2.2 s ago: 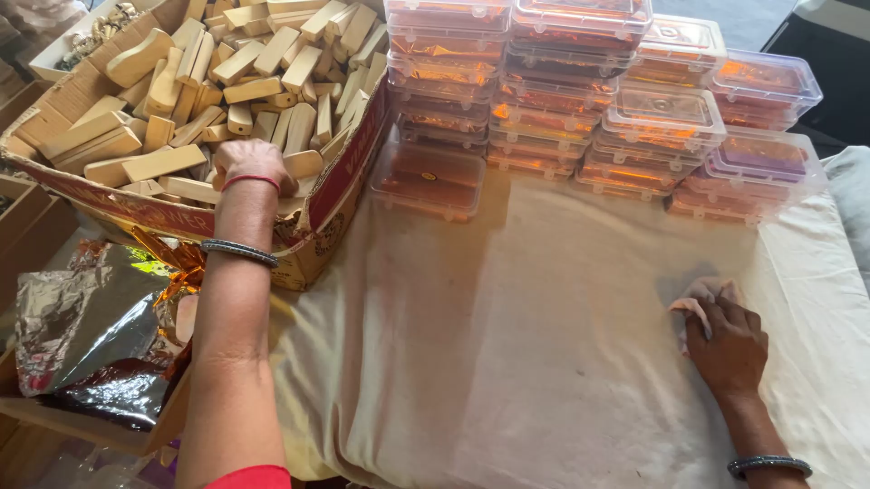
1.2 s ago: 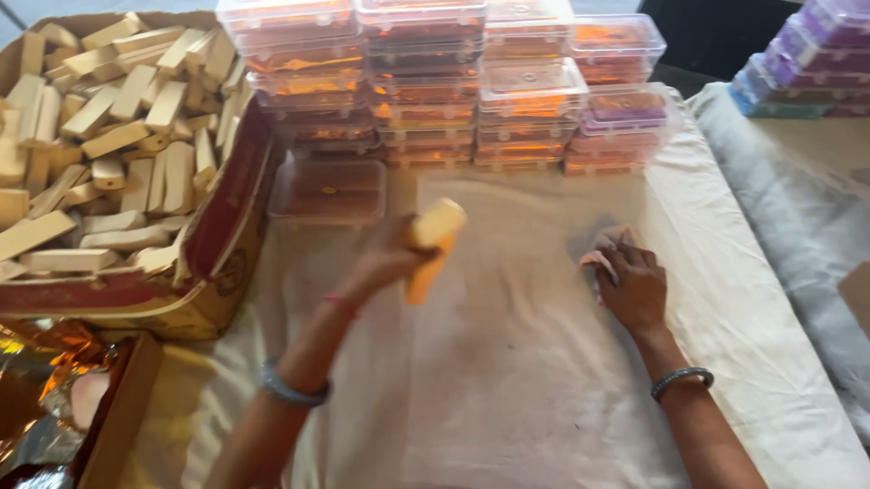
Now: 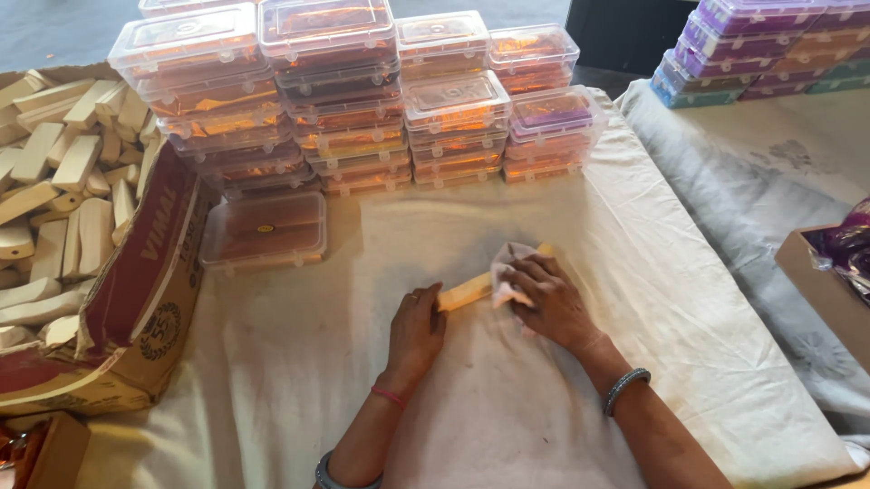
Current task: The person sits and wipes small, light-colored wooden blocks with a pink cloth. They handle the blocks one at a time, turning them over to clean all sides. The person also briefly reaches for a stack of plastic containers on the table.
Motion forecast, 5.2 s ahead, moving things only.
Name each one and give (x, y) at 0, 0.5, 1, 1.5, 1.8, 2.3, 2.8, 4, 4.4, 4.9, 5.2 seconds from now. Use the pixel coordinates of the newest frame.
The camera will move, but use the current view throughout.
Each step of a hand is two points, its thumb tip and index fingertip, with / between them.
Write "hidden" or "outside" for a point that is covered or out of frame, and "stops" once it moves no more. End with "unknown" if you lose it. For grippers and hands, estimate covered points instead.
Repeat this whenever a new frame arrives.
pink cloth: (511, 276) (559, 254) (503, 295) (504, 292) (526, 299) (468, 306) (471, 302) (467, 324) (484, 296) (510, 279) (483, 289)
curved light wooden block: (469, 289) (486, 306) (481, 311) (481, 309) (485, 313) (481, 299) (477, 300) (477, 303) (473, 312) (470, 295) (469, 302)
light wooden block with stamped mark: (540, 254) (609, 249) (599, 254) stops
left hand: (446, 315)/(440, 286) (472, 339)/(465, 297) (469, 336)/(446, 270) (472, 328)/(452, 276) (464, 310)/(455, 296) (463, 324)/(458, 314) (467, 325)/(454, 296) (470, 336)/(450, 272) (479, 346)/(450, 272) (462, 309)/(459, 292) (472, 323)/(466, 301)
right hand: (515, 303)/(504, 271) (558, 267)/(554, 259) (509, 308)/(488, 289) (510, 314)/(492, 289) (531, 294)/(521, 276) (469, 344)/(455, 315) (473, 345)/(456, 326) (474, 355)/(459, 325) (483, 329)/(469, 298) (521, 294)/(510, 266) (497, 326)/(473, 285)

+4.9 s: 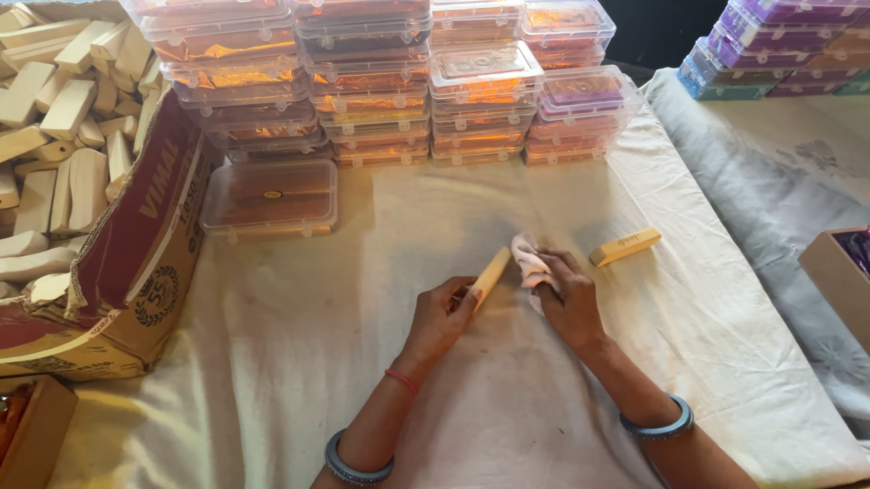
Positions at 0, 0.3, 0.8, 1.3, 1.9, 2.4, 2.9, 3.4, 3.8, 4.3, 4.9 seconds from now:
pink cloth: (531, 266) (505, 274) (518, 264) (500, 279) (514, 275) (496, 280) (506, 297) (479, 318) (481, 316) (522, 306) (499, 294)
curved light wooden block: (488, 280) (487, 287) (491, 280) (483, 283) (490, 283) (479, 285) (473, 280) (466, 297) (475, 307) (480, 325) (476, 310)
left hand: (479, 294)/(475, 276) (489, 309)/(483, 286) (480, 298)/(470, 284) (481, 303)/(475, 278) (482, 305)/(477, 278) (482, 302)/(475, 280) (484, 289)/(466, 249) (452, 270)/(479, 272) (472, 280)/(497, 287) (510, 330)/(510, 314) (460, 271)/(495, 292)
right hand: (542, 283)/(533, 253) (515, 314)/(495, 269) (532, 292)/(517, 252) (515, 300)/(498, 262) (523, 294)/(514, 256) (502, 328)/(492, 266) (507, 316)/(506, 283) (484, 334)/(471, 287) (489, 336)/(473, 297) (506, 302)/(503, 286) (500, 312)/(493, 265)

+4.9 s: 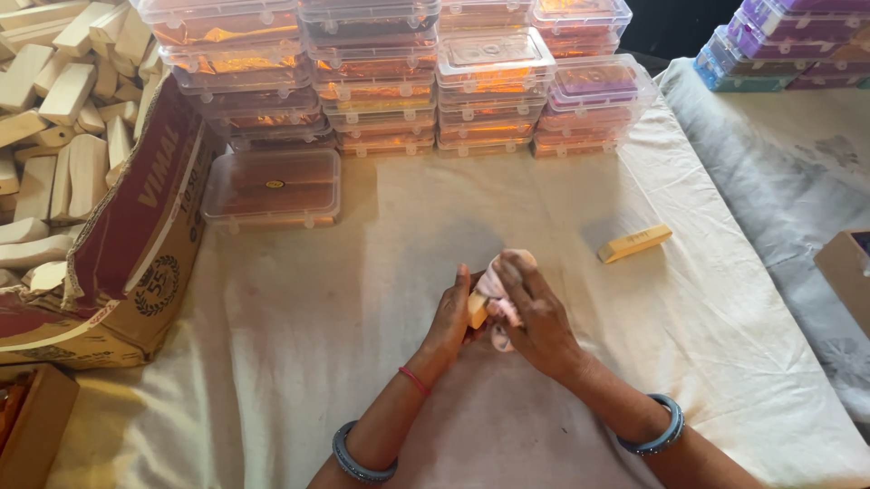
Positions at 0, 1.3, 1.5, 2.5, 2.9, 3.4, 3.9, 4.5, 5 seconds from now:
pink cloth: (503, 289) (493, 312) (511, 298) (491, 302) (513, 298) (509, 297) (505, 281) (490, 309) (500, 277)
curved light wooden block: (480, 304) (476, 272) (479, 278) (473, 287) (455, 281) (446, 269) (473, 277) (475, 280) (476, 298)
left hand: (464, 265)/(499, 286) (451, 259)/(495, 266) (458, 266)/(487, 273) (460, 268)/(479, 264) (433, 262)/(453, 255) (426, 255)/(438, 232) (439, 256)/(465, 237) (442, 260)/(481, 244) (453, 266)/(465, 239)
right hand: (504, 307)/(498, 260) (494, 342)/(479, 334) (511, 314)/(507, 301) (492, 317)/(492, 287) (512, 306)/(503, 278) (508, 347)/(493, 280) (514, 305)/(510, 281) (490, 333)/(473, 310) (508, 311)/(494, 282)

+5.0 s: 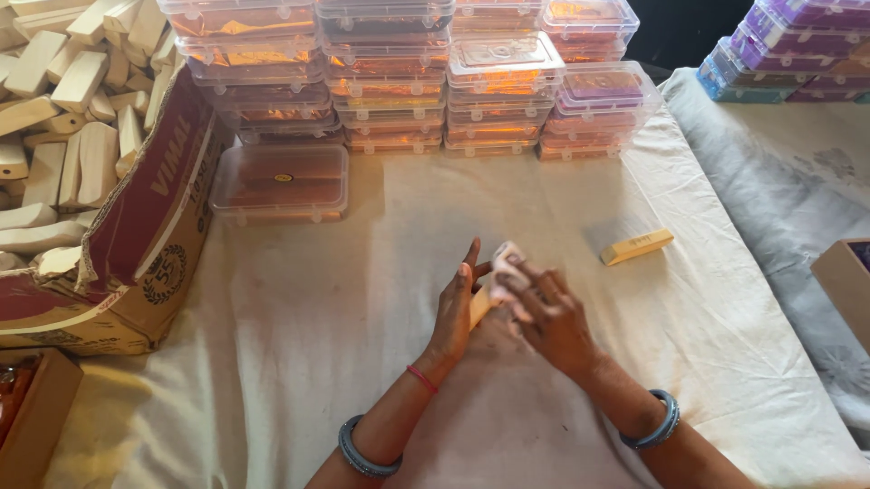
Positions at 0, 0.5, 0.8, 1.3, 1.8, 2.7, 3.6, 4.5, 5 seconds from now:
pink cloth: (508, 277) (519, 275) (532, 291) (475, 335) (477, 322) (503, 294) (474, 319) (498, 291) (502, 293)
curved light wooden block: (484, 297) (494, 306) (490, 296) (462, 283) (471, 279) (489, 289) (452, 280) (476, 300) (477, 294)
left hand: (463, 265)/(473, 239) (489, 276)/(486, 246) (484, 276)/(499, 266) (445, 256)/(466, 257) (461, 268)/(483, 280) (476, 270)/(500, 290) (435, 259)/(441, 245) (464, 261)/(496, 270) (477, 266)/(495, 272)
right hand: (515, 311)/(502, 282) (516, 293)/(512, 276) (525, 285)/(522, 256) (483, 359)/(463, 329) (483, 356)/(468, 350) (500, 333)/(487, 307) (482, 341)/(464, 319) (502, 319)/(486, 285) (487, 316)/(499, 253)

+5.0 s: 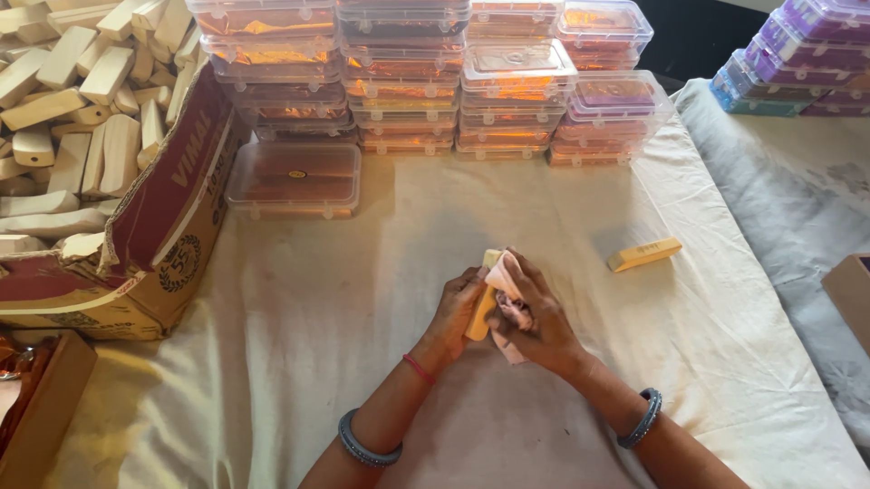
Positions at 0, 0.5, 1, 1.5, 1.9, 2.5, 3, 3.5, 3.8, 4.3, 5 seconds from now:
pink cloth: (508, 296) (476, 341) (528, 282) (528, 274) (522, 266) (515, 281) (508, 291) (516, 294) (539, 287) (480, 334) (500, 322)
curved light wooden block: (484, 296) (460, 281) (463, 280) (467, 281) (472, 284) (469, 284) (485, 296) (497, 295) (494, 309) (466, 276) (491, 301)
left hand: (485, 268)/(503, 275) (438, 255)/(465, 261) (450, 254)/(466, 257) (448, 254)/(474, 258) (452, 255)/(481, 263) (442, 251)/(478, 256) (469, 263)/(495, 251) (500, 283)/(510, 284) (500, 280)/(515, 296) (454, 258)/(465, 250) (477, 265)/(513, 279)
right hand: (493, 319)/(507, 256) (479, 353)/(461, 338) (541, 281)/(538, 254) (528, 305)/(524, 267) (522, 271)/(524, 241) (530, 296)/(515, 267) (514, 306)/(494, 278) (517, 307)/(510, 276) (529, 291)/(525, 269) (476, 351)/(465, 321) (493, 332)/(491, 306)

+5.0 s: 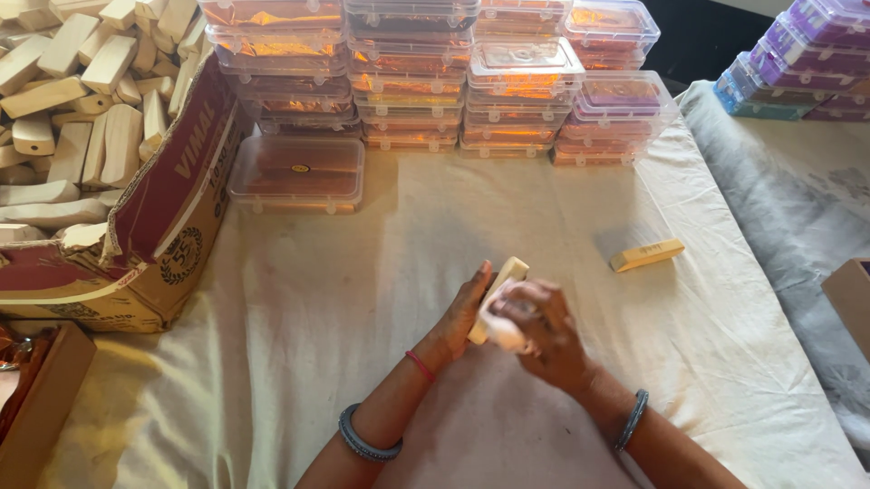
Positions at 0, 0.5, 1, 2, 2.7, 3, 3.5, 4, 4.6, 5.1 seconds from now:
pink cloth: (506, 321) (548, 282) (481, 334) (544, 283) (501, 307) (471, 365) (586, 304) (702, 281) (713, 267) (594, 255)
curved light wooden block: (496, 299) (505, 302) (471, 276) (503, 303) (489, 284) (452, 272) (472, 268) (440, 252) stops
light wooden block with stamped mark: (647, 254) (647, 254) (647, 254) (647, 254) (647, 254) (647, 254) (647, 254) (647, 254) (584, 261) (522, 283)
left hand: (483, 263)/(519, 278) (518, 289)/(516, 257) (463, 254)/(472, 237) (513, 286)/(520, 286) (482, 267)/(494, 273) (449, 252)/(456, 242) (481, 274)/(476, 231) (548, 265)/(540, 224) (563, 278)/(557, 267) (496, 309)/(496, 290)
right hand: (499, 330)/(497, 304) (543, 289)/(542, 266) (488, 351)/(467, 324) (530, 293)/(538, 261) (499, 330)/(504, 289) (480, 386)/(464, 343) (589, 314)/(584, 288) (695, 293)/(709, 275) (696, 273)/(718, 264) (590, 275)/(600, 249)

